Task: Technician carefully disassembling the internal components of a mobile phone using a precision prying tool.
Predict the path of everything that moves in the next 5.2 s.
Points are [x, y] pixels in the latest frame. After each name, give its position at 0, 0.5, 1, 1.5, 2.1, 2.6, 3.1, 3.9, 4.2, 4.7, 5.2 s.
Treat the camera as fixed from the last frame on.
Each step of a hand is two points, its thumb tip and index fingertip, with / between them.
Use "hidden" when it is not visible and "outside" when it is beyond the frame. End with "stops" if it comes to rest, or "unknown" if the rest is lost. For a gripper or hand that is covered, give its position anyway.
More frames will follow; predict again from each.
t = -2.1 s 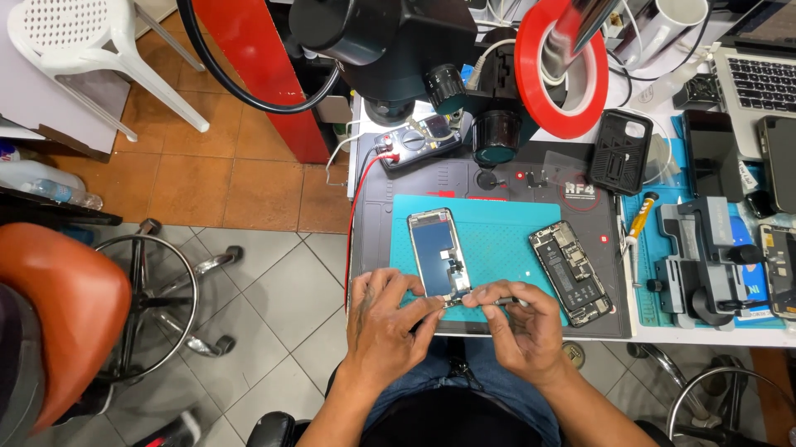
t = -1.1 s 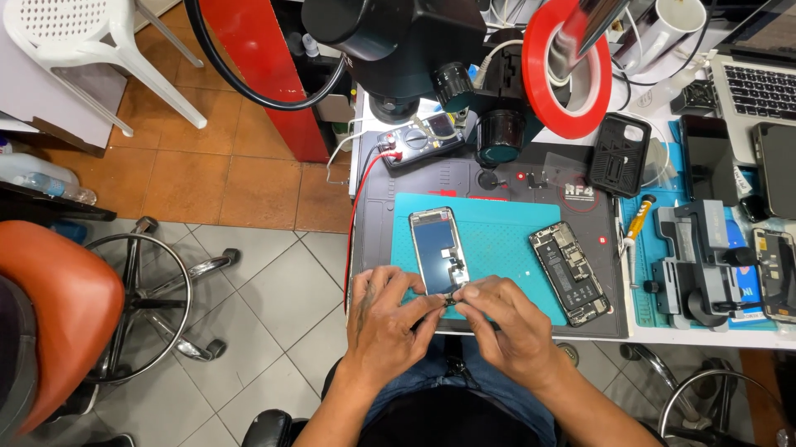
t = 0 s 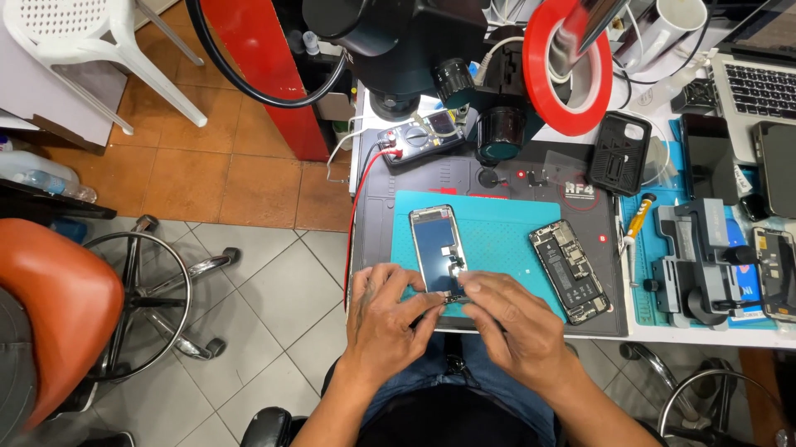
silver precision screwdriver: hidden hidden hidden hidden hidden hidden [466, 298] [519, 288] [497, 294] [488, 296] [482, 297]
right hand: [468, 308]/[469, 287] [460, 309]/[467, 289] [452, 305]/[472, 297] [457, 307]/[471, 299] [459, 310]/[472, 300] [472, 308]/[467, 293] [464, 310]/[475, 289] [505, 294]/[550, 271] [488, 302]/[527, 272] [482, 301]/[506, 278] [479, 305]/[496, 283]

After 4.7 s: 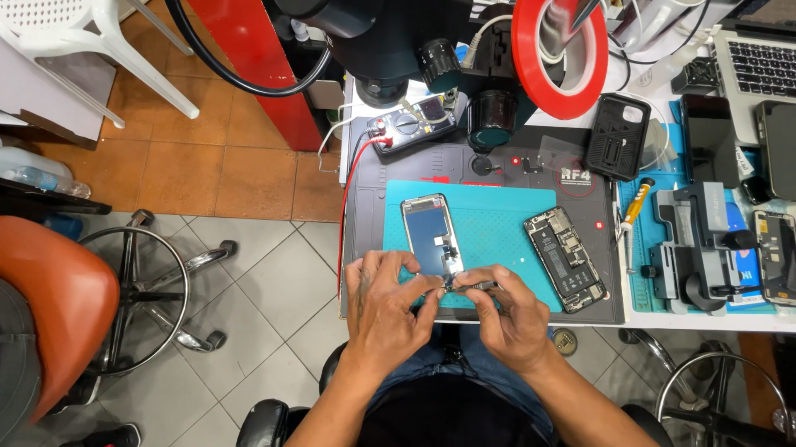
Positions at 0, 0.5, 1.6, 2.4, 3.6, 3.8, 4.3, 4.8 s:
silver precision screwdriver: [480, 287] [475, 288] hidden hidden [502, 245] [492, 194] [484, 167] [488, 236]
left hand: [438, 287]/[441, 284] [437, 286]/[440, 285] [435, 291]/[436, 291] [436, 290]/[437, 290] [423, 293]/[423, 291] [420, 291]/[420, 292] [422, 292]/[418, 293] [427, 283]/[409, 265]
right hand: [475, 292]/[497, 268] [472, 296]/[487, 273] [449, 297]/[447, 283] [446, 294]/[457, 291] [495, 250]/[539, 218] [490, 196]/[504, 178] [484, 167]/[488, 159] [493, 241]/[516, 221]

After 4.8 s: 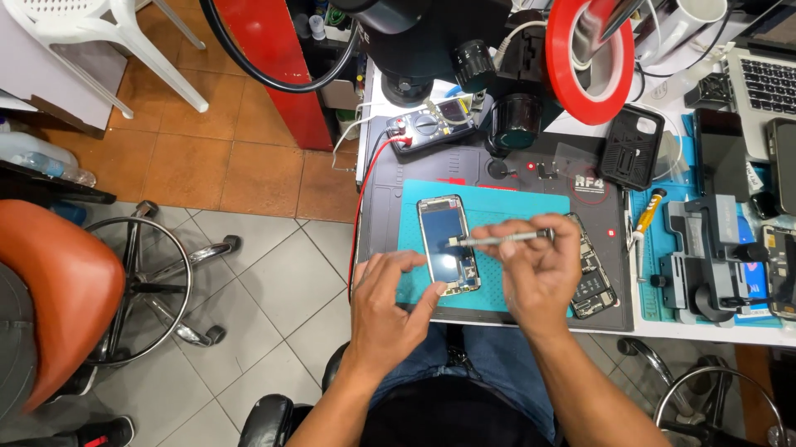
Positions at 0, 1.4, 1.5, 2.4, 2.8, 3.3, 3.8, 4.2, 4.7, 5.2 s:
silver precision screwdriver: [504, 238] [499, 267] [499, 267] [500, 266] [501, 266] [501, 265] [496, 258] [496, 259] [497, 259] [493, 277]
left hand: [442, 283]/[425, 265] [447, 266]/[448, 262] [447, 266]/[448, 262] [444, 267]/[447, 263] [443, 266]/[447, 262] [444, 266]/[449, 264] [446, 266]/[449, 262] [447, 268]/[451, 266] [446, 267]/[450, 267] [416, 291]/[416, 289]
right hand: [509, 243]/[532, 225] [504, 270]/[537, 270] [504, 270]/[537, 270] [503, 270]/[535, 269] [503, 269]/[535, 268] [504, 269]/[536, 265] [503, 261]/[533, 236] [502, 262]/[532, 237] [502, 261]/[531, 238] [486, 283]/[516, 262]

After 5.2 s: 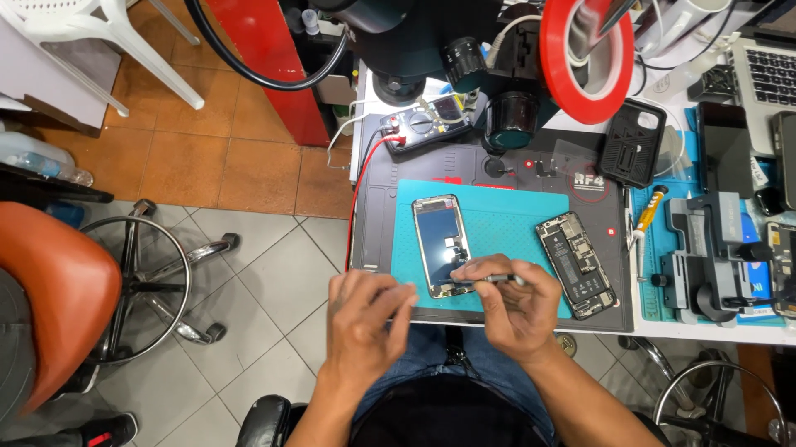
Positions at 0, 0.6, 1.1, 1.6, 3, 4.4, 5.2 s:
silver precision screwdriver: [490, 279] [469, 285] [467, 286] [475, 296] hidden [492, 283] [638, 260]
left hand: [411, 292]/[412, 291] [433, 302]/[435, 298] [424, 301]/[426, 295] [416, 292]/[430, 287] [419, 291]/[428, 288] [438, 285]/[433, 290] [437, 286]/[433, 290]
right hand: [483, 285]/[513, 264] [463, 292]/[480, 270] [470, 289]/[491, 269] [470, 300]/[492, 281] [450, 311]/[446, 288] [492, 292]/[529, 249] [639, 234]/[651, 221]

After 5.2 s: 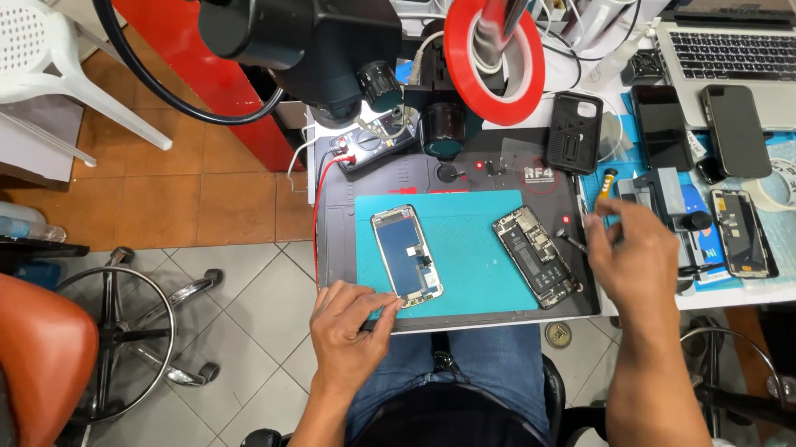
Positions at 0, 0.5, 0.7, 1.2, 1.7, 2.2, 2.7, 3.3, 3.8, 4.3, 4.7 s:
black-handled precision screwdriver: hidden hidden [644, 201] [501, 271] [447, 291] [444, 295] [444, 297] [433, 298] [421, 301] [427, 298] [414, 306]
black phone case: [575, 132] [564, 119] stops
left hand: [399, 296]/[396, 300] [397, 295]/[392, 300] [396, 294]/[389, 301] [400, 294]/[393, 302] [399, 295]/[394, 301] [399, 296]/[394, 300] [399, 295]/[394, 301] [398, 296]/[394, 302] [399, 298]/[393, 302] [389, 304]/[381, 317] [386, 305]/[378, 320]
right hand: [591, 218]/[600, 205] [597, 190]/[614, 163] [664, 194]/[673, 184] [493, 279]/[535, 251] [444, 301]/[460, 275] [445, 304]/[457, 281] [442, 305]/[451, 285] [437, 304]/[439, 289] [432, 309]/[429, 301] [426, 304]/[444, 287] [412, 315]/[423, 295]

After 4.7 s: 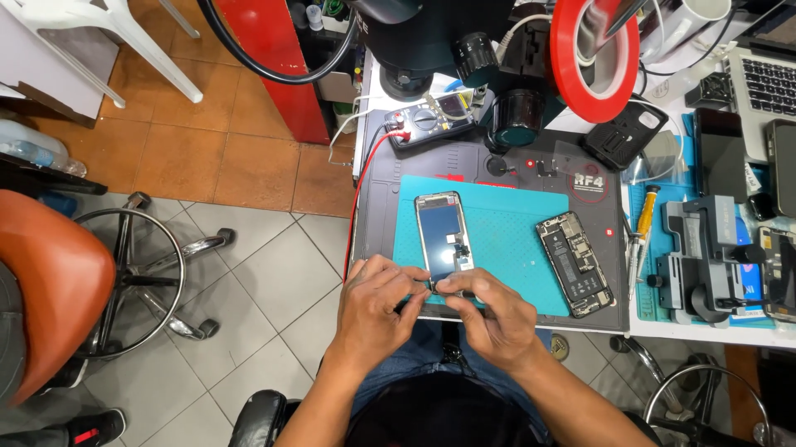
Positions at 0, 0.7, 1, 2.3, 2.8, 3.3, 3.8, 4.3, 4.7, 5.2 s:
silver precision screwdriver: [628, 263] [628, 263] [628, 263] [628, 263] hidden hidden hidden [480, 295] [469, 290] [465, 291]
black-handled precision screwdriver: [458, 293] [458, 294] [477, 286] [481, 285] [536, 263] [590, 241] [643, 219] stops
left hand: [423, 288]/[414, 302] [423, 286]/[419, 296] [426, 284]/[423, 293] stops
right hand: [452, 302]/[476, 283] [455, 302]/[470, 286] [473, 295]/[502, 268] [477, 294]/[505, 269] [635, 268]/[689, 239] [664, 235]/[662, 217] [635, 268]/[655, 239] [468, 304]/[514, 272] [466, 298]/[503, 277] [465, 299]/[496, 280]

